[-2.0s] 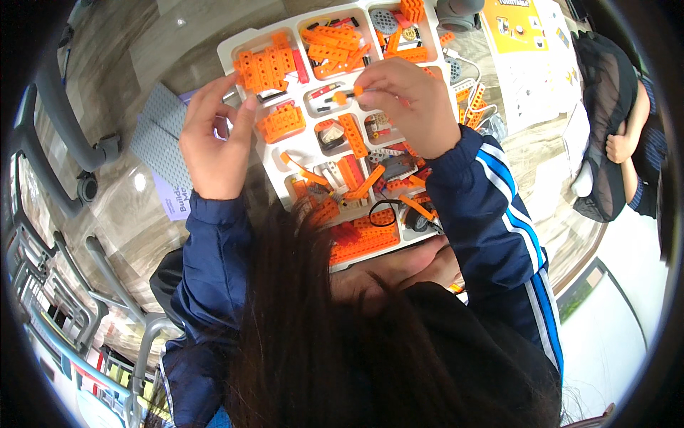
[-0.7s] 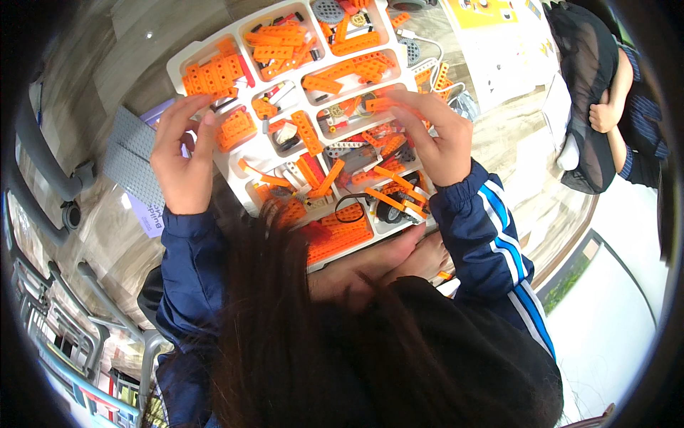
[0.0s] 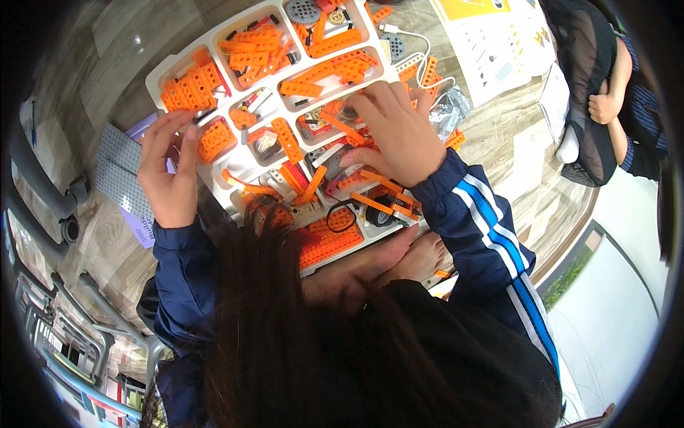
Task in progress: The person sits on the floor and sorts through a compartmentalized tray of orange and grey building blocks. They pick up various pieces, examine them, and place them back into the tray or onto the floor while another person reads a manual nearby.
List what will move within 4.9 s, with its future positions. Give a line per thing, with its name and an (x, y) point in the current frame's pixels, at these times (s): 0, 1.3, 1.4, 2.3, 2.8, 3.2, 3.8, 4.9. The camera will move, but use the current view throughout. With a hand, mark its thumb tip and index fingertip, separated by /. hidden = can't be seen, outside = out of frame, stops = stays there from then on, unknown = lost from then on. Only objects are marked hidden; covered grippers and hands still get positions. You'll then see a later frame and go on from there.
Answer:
grey axle rod: hidden hidden hidden (309, 209) (280, 202) (260, 155) hidden hidden
round grey perforated gear: (302, 11) (302, 11) (302, 11) (302, 11) (302, 11) (302, 11) (307, 12) (281, 109)
long orange beam: (342, 126) (320, 136) stops
left hand: (193, 130)/(189, 115) (193, 130)/(191, 117) (193, 132)/(191, 117) (310, 206)/(301, 208) (283, 191)/(277, 219) (259, 160)/(254, 158) (247, 156)/(252, 145) (249, 160)/(256, 150)
right hand: (350, 158)/(354, 105) (355, 136)/(349, 116) (358, 134)/(354, 116) (326, 190)/(321, 193) (416, 132)/(412, 124) (346, 124)/(338, 113) (302, 37)/(319, 5) (335, 50)/(307, 30)

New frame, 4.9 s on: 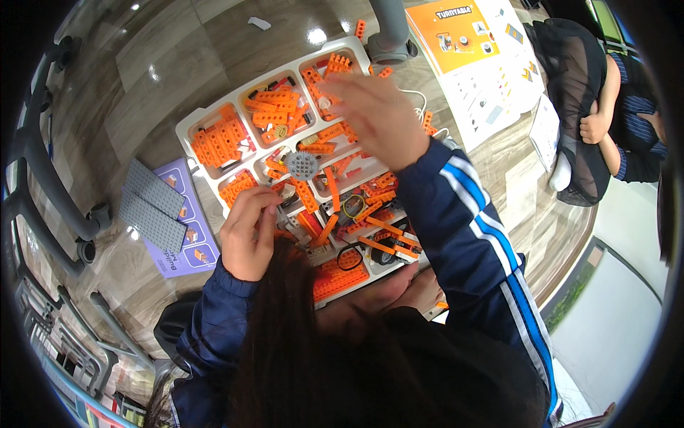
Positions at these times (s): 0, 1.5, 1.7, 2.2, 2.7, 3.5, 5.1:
stacked orange block: (339, 64) hidden (350, 67) (399, 57) (331, 91) hidden hidden
left hand: (270, 207)/(277, 199) (270, 207)/(279, 201) (272, 209)/(279, 204) (271, 209)/(278, 202) (269, 208)/(278, 203) (267, 209)/(274, 204) (314, 218)/(318, 198)
right hand: (345, 112)/(322, 95) (337, 93)/(327, 67) (340, 79)/(331, 59) (377, 72)/(374, 51) (393, 101)/(380, 74) (336, 167)/(354, 104) (360, 280)/(356, 254)

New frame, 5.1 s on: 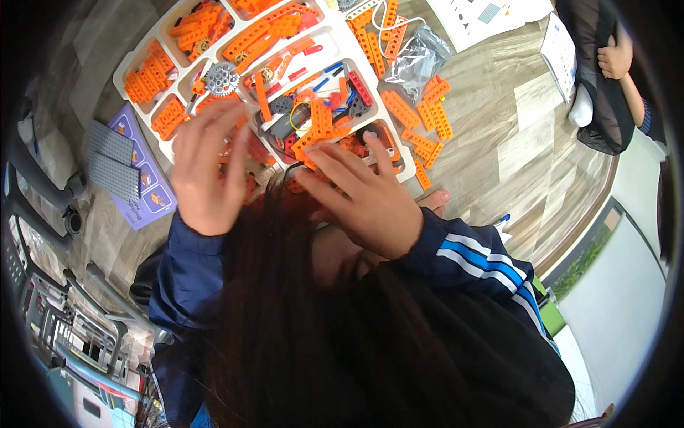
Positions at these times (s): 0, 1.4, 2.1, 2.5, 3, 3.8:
yellow rubber band: (302, 116) hidden (306, 193) (301, 194) (309, 186) hidden
white perforated beam: hidden (275, 139) hidden hidden (355, 171) (355, 171)
left hand: (243, 130)/(241, 105) (256, 175)/(257, 157) (296, 157)/(293, 128) (286, 153)/(289, 137) (264, 155)/(289, 137) (245, 175)/(251, 150)
right hand: (322, 211)/(310, 175) (310, 169)/(290, 137) (335, 208)/(309, 196) (321, 206)/(303, 198) (331, 213)/(317, 199) (401, 106)/(411, 63)

